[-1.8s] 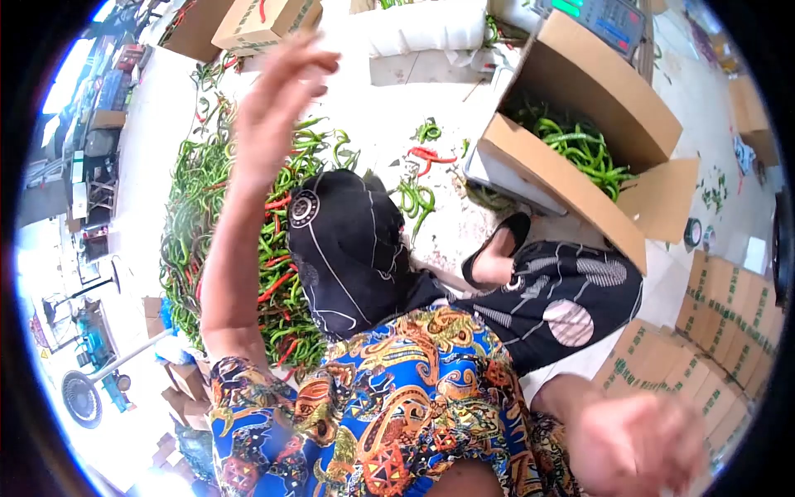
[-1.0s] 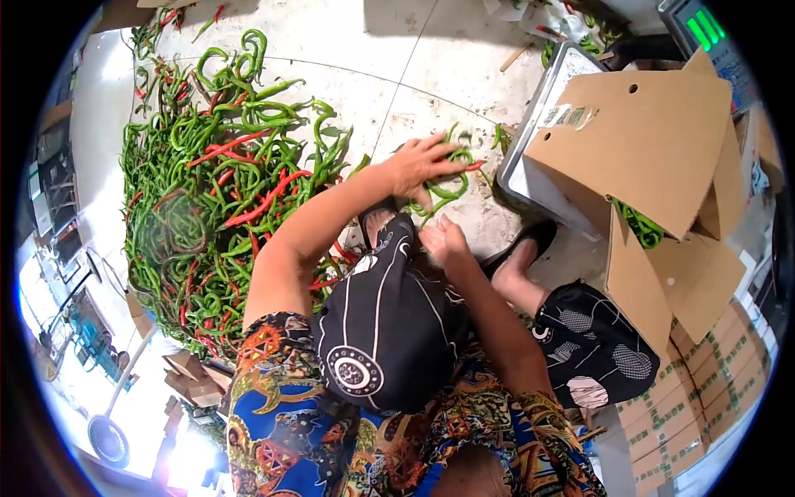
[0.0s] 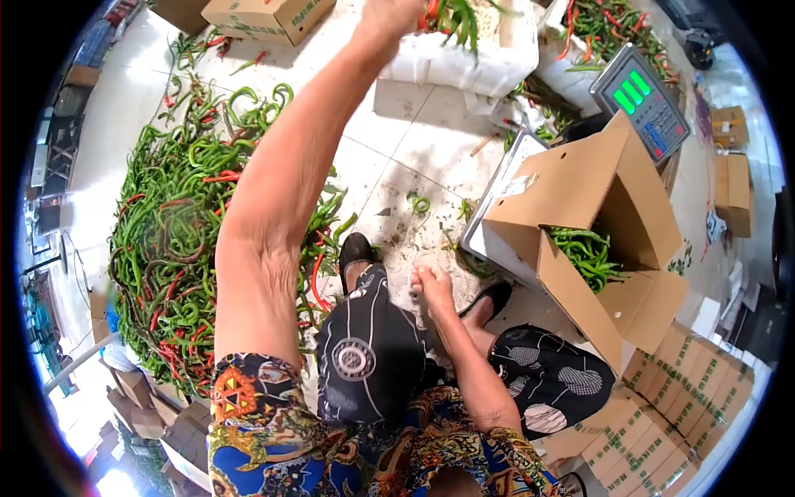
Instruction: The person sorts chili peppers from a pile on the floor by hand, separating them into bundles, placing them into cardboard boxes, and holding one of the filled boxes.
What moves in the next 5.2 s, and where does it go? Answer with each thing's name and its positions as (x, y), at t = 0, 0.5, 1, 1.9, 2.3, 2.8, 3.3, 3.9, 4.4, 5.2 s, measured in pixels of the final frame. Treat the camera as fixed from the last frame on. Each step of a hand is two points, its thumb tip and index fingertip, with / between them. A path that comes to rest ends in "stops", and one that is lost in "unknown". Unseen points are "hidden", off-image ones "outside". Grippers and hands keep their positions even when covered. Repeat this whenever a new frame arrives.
loose clump of mostly green chilies: hidden (303, 225) (303, 225) (319, 226) (344, 201) (359, 206) stops
bundle of long red and ripening chilies: hidden (248, 250) (248, 250) (248, 250) (314, 167) (329, 164) stops
slender red chili: hidden hidden hidden hidden hidden (278, 258) (279, 241) (266, 258) hidden hidden
left hand: outside (285, 299)/(275, 285) (253, 275)/(238, 241) (300, 261)/(282, 226) (350, 251)/(334, 219) (337, 301)/(335, 283) (298, 248)/(293, 243) (289, 250)/(295, 244) (278, 242)/(267, 230) (274, 203)/(283, 214)
right hand: (420, 266)/(415, 267) (435, 298)/(431, 296) (433, 318)/(431, 313) (355, 252)/(353, 247) (389, 216)/(385, 211) (419, 250)/(419, 241) (411, 279)/(405, 274) (379, 273)/(373, 266) (407, 269)/(403, 264) (392, 276)/(389, 273)

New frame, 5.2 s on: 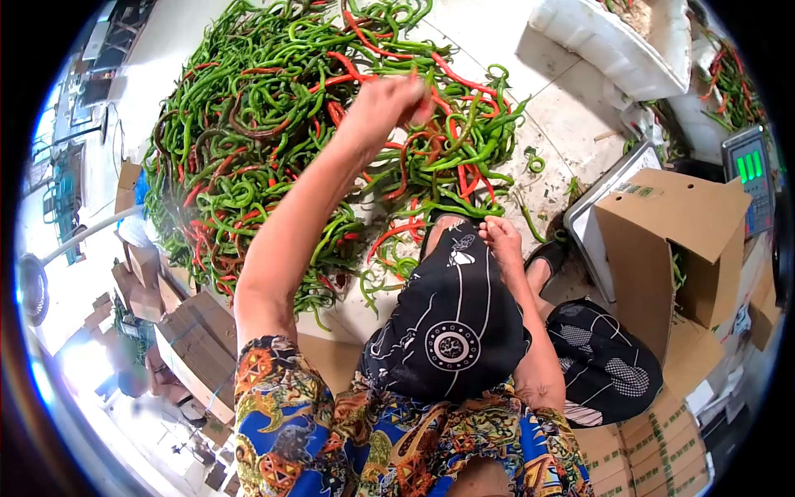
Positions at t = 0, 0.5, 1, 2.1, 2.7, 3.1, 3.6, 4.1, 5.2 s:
bundle of long red and ripening chilies: (462, 82) (469, 90) (511, 91) (558, 206) (567, 213) (570, 212) (563, 210) (542, 220) (536, 231)
hooked red chili: hidden hidden hidden (497, 111) (549, 191) (553, 195) (554, 149) hidden hidden
left hand: (421, 90)/(424, 107) (470, 97)/(471, 93) (477, 125)/(476, 117) (481, 122)/(483, 115) (508, 204)/(514, 191) (454, 178)/(461, 173) (549, 150)/(547, 155) (433, 119)/(443, 112) (475, 208)/(481, 198)
right hand: (489, 222)/(485, 218) (500, 222)/(494, 217) (501, 214)/(494, 209) (544, 198)/(535, 194) (551, 207)/(541, 190) (559, 203)/(548, 185) (550, 200)/(538, 182) (534, 209)/(525, 203) (522, 223)/(513, 222)

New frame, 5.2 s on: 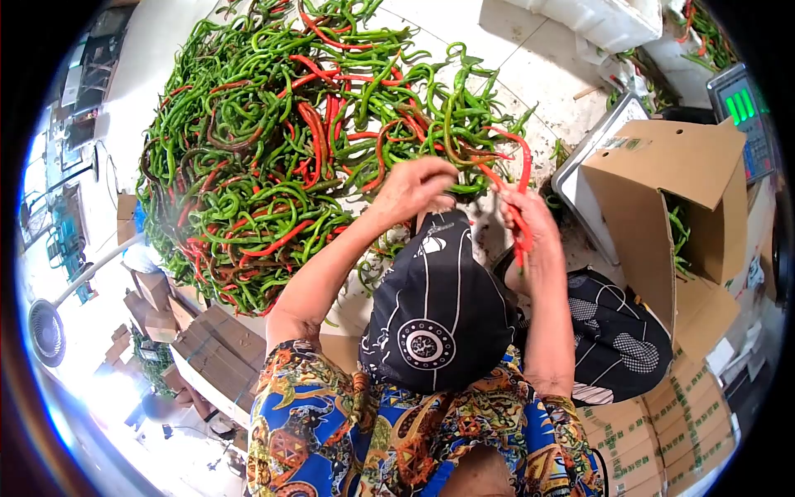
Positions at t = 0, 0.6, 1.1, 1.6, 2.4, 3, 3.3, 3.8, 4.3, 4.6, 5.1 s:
bundle of long red and ripening chilies: (519, 199) (534, 201) (517, 192) (535, 190) (539, 187) (553, 181) (553, 183) (540, 188) (534, 191) (540, 192) (552, 182)
left hand: (448, 183)/(454, 172) (438, 115)/(431, 110) (494, 195)/(489, 198) (435, 81)/(430, 73) (479, 107)/(463, 96) (413, 68)/(418, 65) (439, 93)/(442, 96) (420, 148)/(429, 127) (428, 135)/(433, 129) (430, 124)/(439, 117) (438, 82)/(445, 78)
right hand: (504, 192)/(495, 193) (529, 191)/(528, 186) (511, 187)/(502, 181) (523, 177)/(521, 179) (532, 179)/(529, 173) (548, 177)/(547, 170) (546, 177)/(543, 168) (536, 183)/(527, 172) (528, 183)/(522, 173) (534, 185)/(531, 177) (540, 182)/(535, 168)

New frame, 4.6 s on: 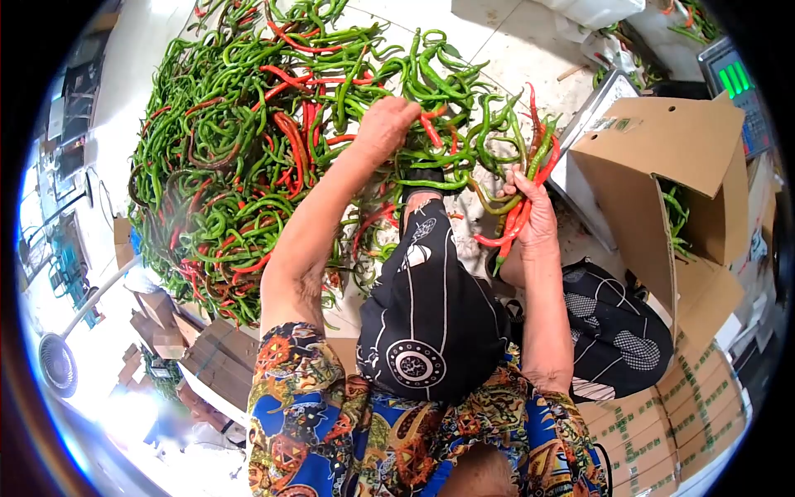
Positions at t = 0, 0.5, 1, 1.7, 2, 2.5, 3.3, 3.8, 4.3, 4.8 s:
bundle of long red and ripening chilies: (527, 184) (535, 172) (503, 178) (513, 164) (518, 169) (524, 182) (514, 178) (528, 158) (496, 150) (503, 169)
left hand: (407, 122)/(414, 113) (399, 82)/(407, 77) (417, 98)/(420, 98) (462, 70)/(471, 65) (444, 76)/(451, 70) (450, 128)/(448, 124) (463, 185)/(482, 172) (446, 179)/(450, 167) (471, 149)/(472, 122) (447, 27)/(445, 27)
right hand: (519, 176)/(516, 168) (522, 176)/(517, 161) (489, 203)/(484, 185) (497, 185)/(500, 165) (501, 185)/(504, 171) (510, 179)/(510, 172) (514, 172)/(512, 150) (517, 170)/(513, 138) (465, 185)/(468, 160) (484, 205)/(486, 189)

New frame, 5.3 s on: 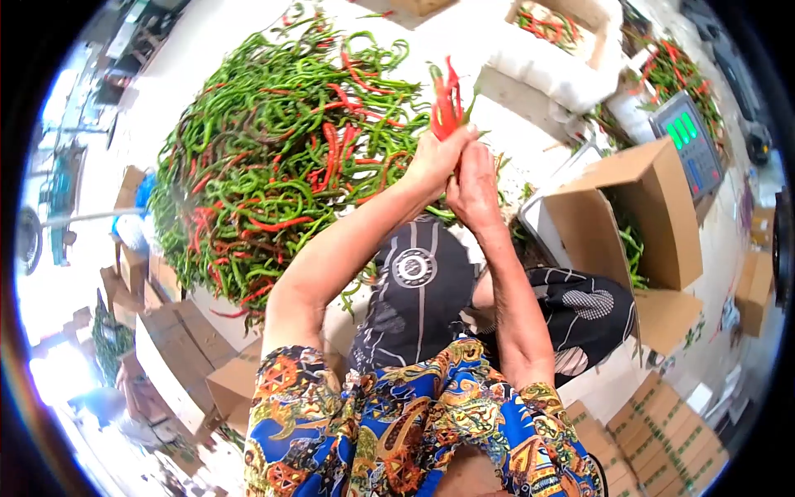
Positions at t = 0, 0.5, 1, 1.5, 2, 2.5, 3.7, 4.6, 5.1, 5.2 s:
bundle of long red and ripening chilies: (447, 118) (284, 165) (204, 341) (296, 385) hidden hidden hidden hidden hidden hidden
bundle of red and brownish chilies: hidden hidden hidden hidden (388, 176) (388, 163) (460, 164) (478, 170) (488, 180) (483, 183)
left hand: (472, 129)/(476, 135) (271, 146)/(280, 130) (187, 324)/(191, 310) (266, 386)/(263, 386) (365, 221)/(364, 212) (391, 190)/(387, 191) (399, 131)/(398, 126) (397, 158)/(393, 151) (412, 127)/(411, 129) (424, 126)/(423, 129)
right hand: (452, 172)/(464, 138) (477, 188)/(472, 179) unknown

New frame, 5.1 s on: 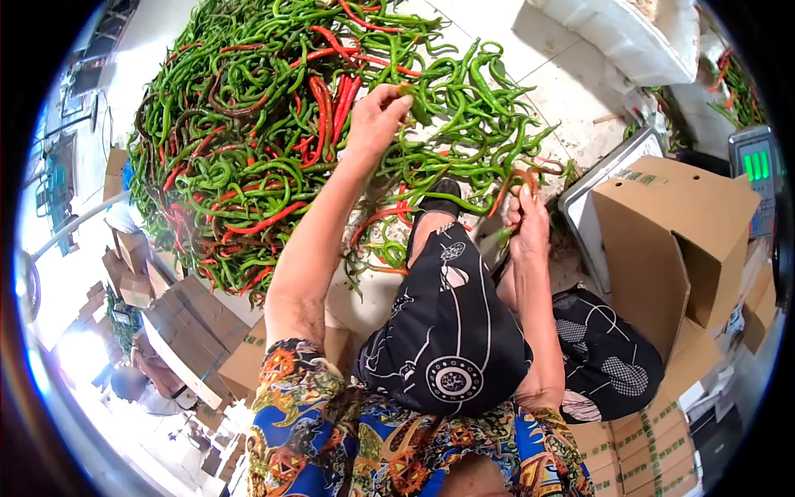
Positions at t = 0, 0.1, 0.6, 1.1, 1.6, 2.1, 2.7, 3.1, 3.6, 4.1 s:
bundle of red and brownish chilies: (519, 186) (512, 190) (516, 196) (517, 184) (524, 176) (512, 169) (527, 166) (549, 176) (494, 189) (509, 194)
left hand: (408, 100)/(407, 100) (426, 98)/(426, 100) (409, 94)/(409, 89) (425, 87)/(433, 82) (478, 228)/(503, 221) (340, 61)/(340, 51) (372, 84)/(377, 73) (417, 114)/(433, 108) (491, 172)/(496, 163) (333, 118)/(319, 113)
right hand: (526, 187)/(516, 187) (521, 188)/(508, 189) (527, 195)/(510, 192) (519, 191)/(507, 188) (518, 187)/(510, 179) (510, 186)/(501, 177) (515, 184)/(509, 176) (543, 179)/(534, 165) (480, 204)/(484, 182) (502, 199)/(502, 192)

